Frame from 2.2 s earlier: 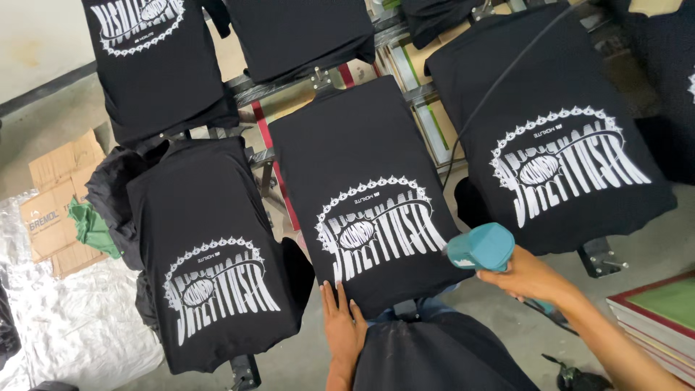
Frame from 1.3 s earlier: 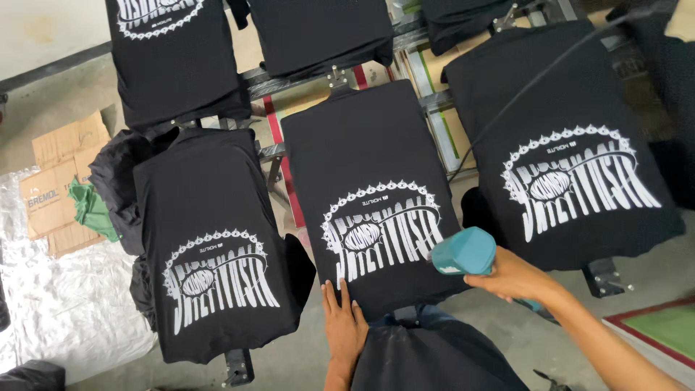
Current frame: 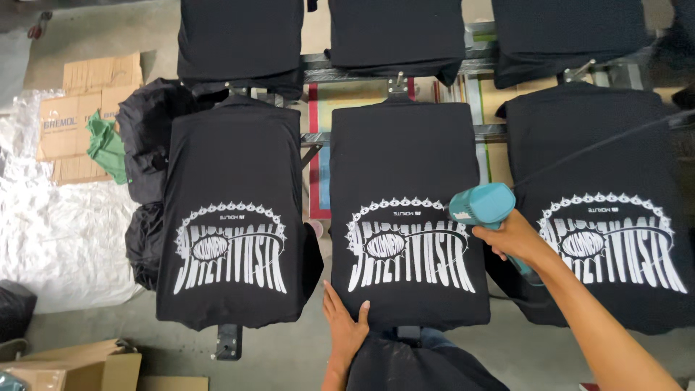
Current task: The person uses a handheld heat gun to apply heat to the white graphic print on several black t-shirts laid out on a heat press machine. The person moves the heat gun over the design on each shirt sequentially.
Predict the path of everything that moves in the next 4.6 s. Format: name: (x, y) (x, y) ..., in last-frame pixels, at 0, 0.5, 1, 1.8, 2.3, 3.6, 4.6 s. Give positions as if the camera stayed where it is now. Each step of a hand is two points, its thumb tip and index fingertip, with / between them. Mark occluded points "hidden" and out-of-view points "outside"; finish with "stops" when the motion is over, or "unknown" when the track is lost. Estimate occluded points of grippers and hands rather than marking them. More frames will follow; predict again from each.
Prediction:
teal heat gun: (483, 206) (458, 193) (432, 189) (390, 191) (363, 202) (427, 200) (444, 203)
left hand: (367, 302)/(325, 282) (366, 302)/(325, 281) (364, 300)/(325, 282) (362, 300)/(322, 282) (360, 296)/(322, 281) (364, 298)/(324, 281) (385, 300)/(368, 277)
right hand: (474, 230)/(494, 237) (453, 217)/(468, 223) (430, 215)/(448, 224) (389, 217)/(405, 219) (369, 228)/(379, 227) (426, 228)/(432, 224) (442, 231)/(453, 229)

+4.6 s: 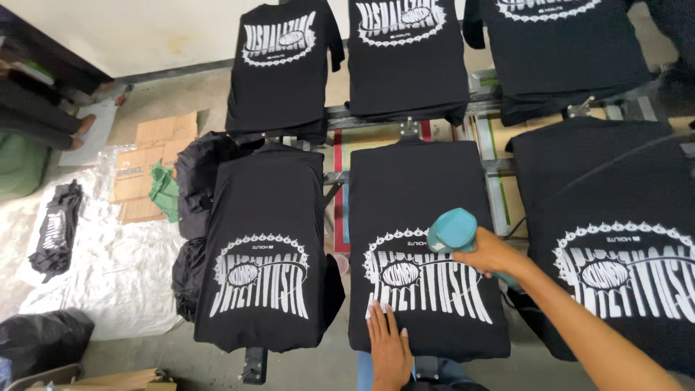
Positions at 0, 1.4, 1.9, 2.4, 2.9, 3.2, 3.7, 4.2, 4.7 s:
teal heat gun: (453, 231) (658, 381) outside outside outside outside outside outside outside
cream power socket box with black cord: hidden outside outside outside (666, 296) outside outside outside outside
left hand: (404, 328)/(387, 304) (506, 380)/(506, 388) (586, 214)/(556, 178) (551, 284)/(558, 302) (567, 389)/outside outside outside (636, 338)/(636, 336) (525, 336)/(532, 340)
right hand: (453, 258)/(464, 256) outside outside outside outside outside outside outside outside

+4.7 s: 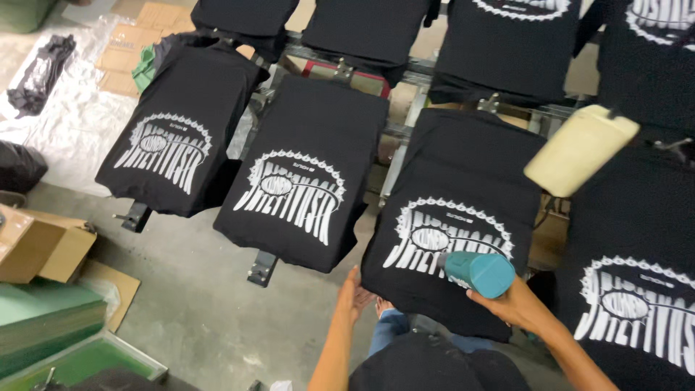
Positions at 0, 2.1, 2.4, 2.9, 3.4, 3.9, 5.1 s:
teal heat gun: (480, 274) (420, 261) (421, 245) (409, 258) (415, 255) (434, 227) (438, 205)
left hand: (357, 269)/(367, 279) (362, 321)/(367, 326) (357, 335)/(366, 332) (355, 319)/(364, 316) (356, 313)/(365, 309) (362, 294)/(365, 292) (366, 288)/(370, 289)
right hand: (468, 294)/(474, 269) (418, 280)/(425, 264) (418, 269)/(422, 250) (408, 282)/(412, 263) (412, 280)/(419, 258) (426, 245)/(441, 241) (435, 227)/(439, 207)

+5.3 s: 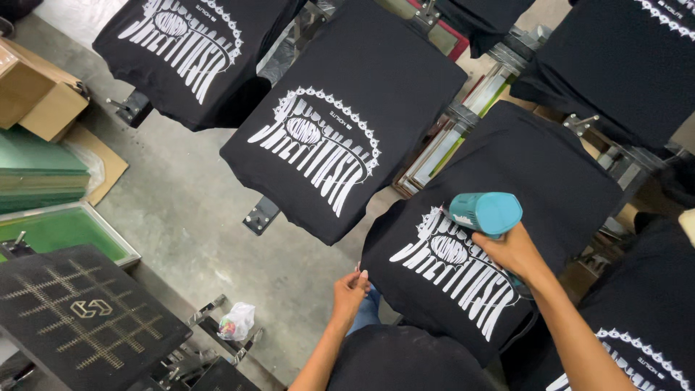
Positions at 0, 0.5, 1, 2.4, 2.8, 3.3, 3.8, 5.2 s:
teal heat gun: (485, 214) (458, 252) (478, 216) (473, 205) (484, 219) (486, 231) (463, 257) (486, 233)
left hand: (366, 273)/(369, 274) (365, 272)/(371, 279) (358, 271)/(367, 275) (358, 266)/(368, 278) (353, 268)/(366, 276) stops
right hand: (475, 236)/(485, 231) (450, 282)/(460, 244) (461, 239)/(483, 218) (465, 231)/(470, 222) (474, 246)/(479, 225) (470, 248)/(485, 237) (451, 277)/(469, 257) (467, 258)/(488, 235)

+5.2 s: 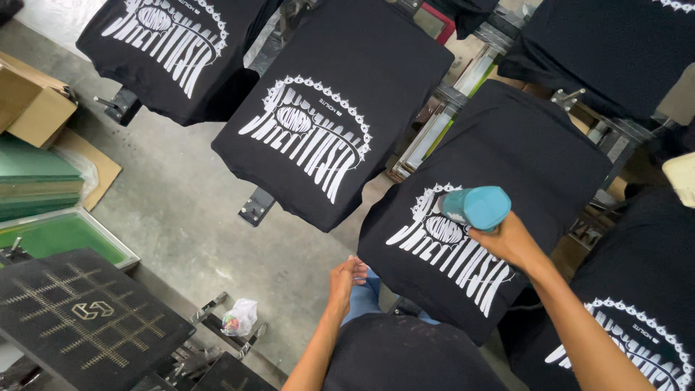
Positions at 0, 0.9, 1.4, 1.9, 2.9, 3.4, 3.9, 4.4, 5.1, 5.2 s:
teal heat gun: (477, 207) (459, 245) (475, 220) (474, 231) (481, 240) (490, 241) (496, 246) (501, 250) (496, 221) (493, 217)
right hand: (460, 232)/(479, 210) (449, 260)/(464, 249) (467, 241)/(484, 224) (461, 252)/(476, 231) (473, 265)/(485, 245) (480, 267)/(489, 256) (487, 269)/(496, 270) (488, 274)/(503, 277) (483, 244)/(495, 251) (480, 242)/(491, 244)

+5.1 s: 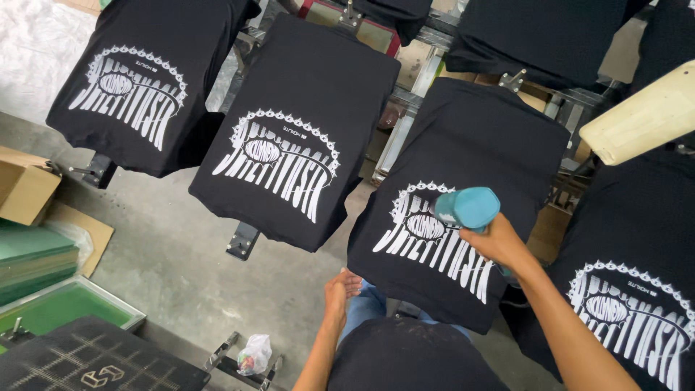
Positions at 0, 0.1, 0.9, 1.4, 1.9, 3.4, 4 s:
teal heat gun: (467, 209) (463, 205) (463, 206) (487, 217) (435, 244) (438, 248) (451, 243)
right hand: (460, 233)/(472, 237) (457, 231)/(467, 231) (462, 229)/(476, 231) (481, 241)/(495, 243) (432, 269)/(441, 265) (434, 275)/(446, 249) (444, 268)/(456, 257)

